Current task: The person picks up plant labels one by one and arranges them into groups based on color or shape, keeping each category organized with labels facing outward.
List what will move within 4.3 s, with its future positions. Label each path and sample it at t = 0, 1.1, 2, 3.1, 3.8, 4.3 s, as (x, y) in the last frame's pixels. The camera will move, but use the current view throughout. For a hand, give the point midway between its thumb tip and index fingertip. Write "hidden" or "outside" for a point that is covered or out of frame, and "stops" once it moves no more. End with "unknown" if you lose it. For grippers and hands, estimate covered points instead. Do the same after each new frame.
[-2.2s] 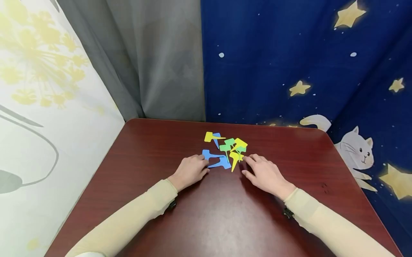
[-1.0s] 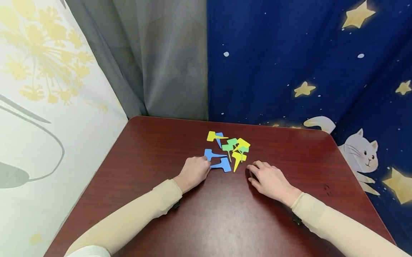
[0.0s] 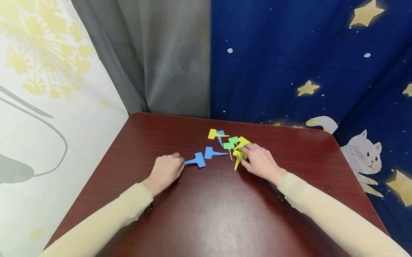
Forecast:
blue plant label: (198, 161) (158, 160) (151, 164) stops
left hand: (178, 165) (137, 172) (132, 181) (142, 169) stops
right hand: (236, 155) (221, 154) (218, 154) (216, 156) stops

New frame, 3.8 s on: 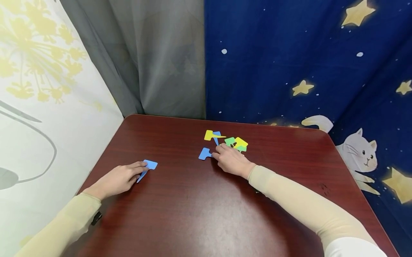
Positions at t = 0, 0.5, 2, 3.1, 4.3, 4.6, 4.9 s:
blue plant label: (206, 154) (206, 154) (197, 159) (181, 165) (166, 167) (166, 167) (163, 168)
right hand: (211, 159) (209, 158) (196, 159) (178, 165) (165, 165) stops

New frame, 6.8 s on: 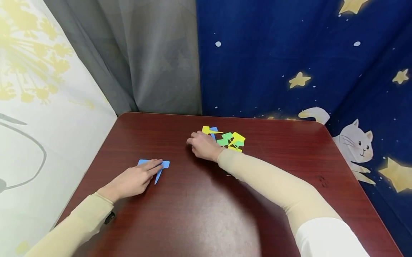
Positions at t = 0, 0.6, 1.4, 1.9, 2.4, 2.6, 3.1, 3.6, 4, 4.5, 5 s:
blue plant label: (213, 131) (213, 131) (213, 129) (213, 129) (218, 125) (215, 126) (197, 137) (185, 149) (180, 155) (174, 160) (171, 163)
right hand: (186, 146) (205, 140) (212, 137) (214, 130) (219, 124) (214, 125) (196, 135) (184, 146) (179, 154) (175, 163) (172, 173)

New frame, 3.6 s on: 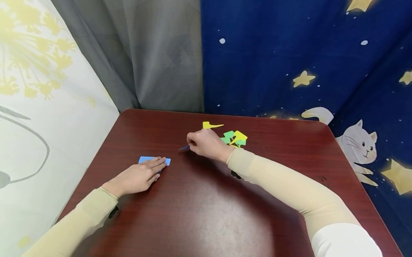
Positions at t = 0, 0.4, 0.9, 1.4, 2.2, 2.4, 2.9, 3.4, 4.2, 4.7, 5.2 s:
blue plant label: (187, 147) (182, 153) (176, 157) (173, 161) (175, 164) (176, 164) (176, 164) (176, 164) (176, 164) stops
left hand: (159, 171) (158, 171) (158, 170) (158, 169) (157, 169) (157, 169) (157, 169) (157, 169) (159, 167) (170, 172) (174, 172)
right hand: (186, 144) (181, 151) (177, 160) (174, 170) (174, 170) (175, 170) (176, 171) (175, 170) (178, 166) (189, 148) (206, 130)

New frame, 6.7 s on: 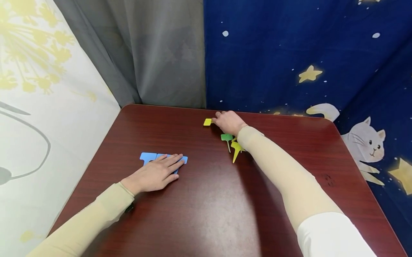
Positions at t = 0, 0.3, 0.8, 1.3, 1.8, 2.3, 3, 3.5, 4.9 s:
yellow plant label: (209, 122) (207, 120) (207, 121) (206, 120) (201, 128) (199, 142) (193, 154) (193, 159) (193, 163)
right hand: (214, 121) (212, 119) (209, 119) (205, 119) (200, 127) (198, 141) (192, 152) (189, 161) (191, 165)

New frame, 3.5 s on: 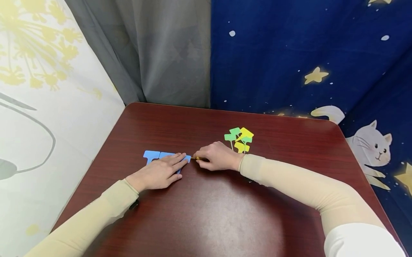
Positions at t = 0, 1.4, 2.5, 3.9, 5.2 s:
green plant label: (247, 141) (247, 141) hidden (240, 139) (234, 137)
right hand: (192, 160) (195, 164) (220, 146) (236, 141) (227, 136)

